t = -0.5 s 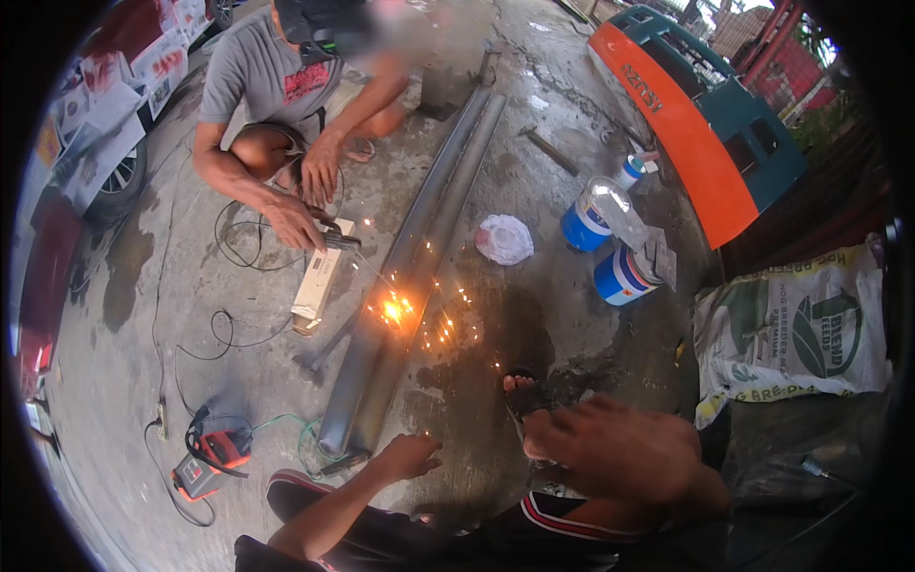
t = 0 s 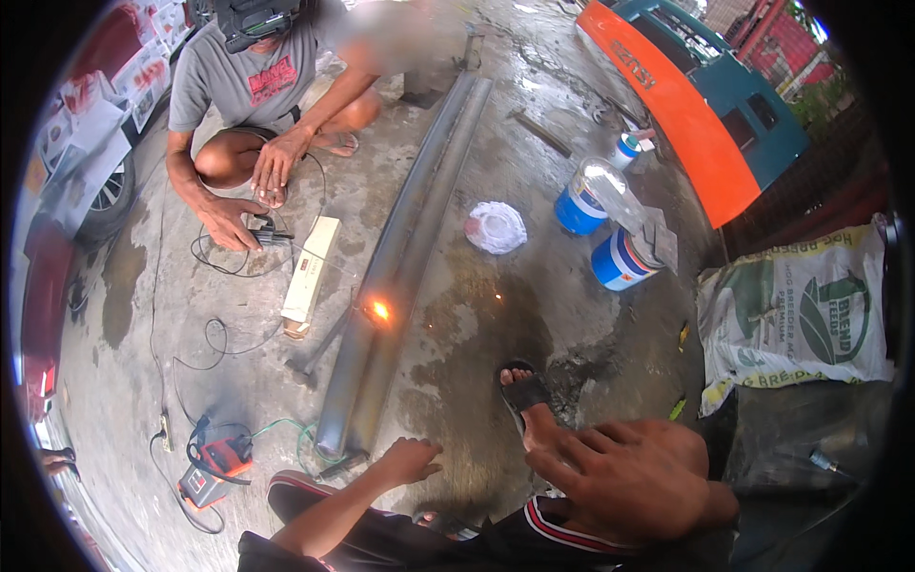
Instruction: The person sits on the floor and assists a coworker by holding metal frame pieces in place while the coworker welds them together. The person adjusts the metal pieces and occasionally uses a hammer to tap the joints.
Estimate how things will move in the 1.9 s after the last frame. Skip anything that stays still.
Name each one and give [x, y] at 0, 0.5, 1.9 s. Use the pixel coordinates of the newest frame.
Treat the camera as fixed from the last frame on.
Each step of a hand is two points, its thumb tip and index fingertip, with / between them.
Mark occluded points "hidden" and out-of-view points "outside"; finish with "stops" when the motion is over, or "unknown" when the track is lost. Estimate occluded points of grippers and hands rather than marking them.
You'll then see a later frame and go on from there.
right hand: [559, 513]/[539, 453] [564, 497]/[535, 436] [553, 471]/[535, 434]

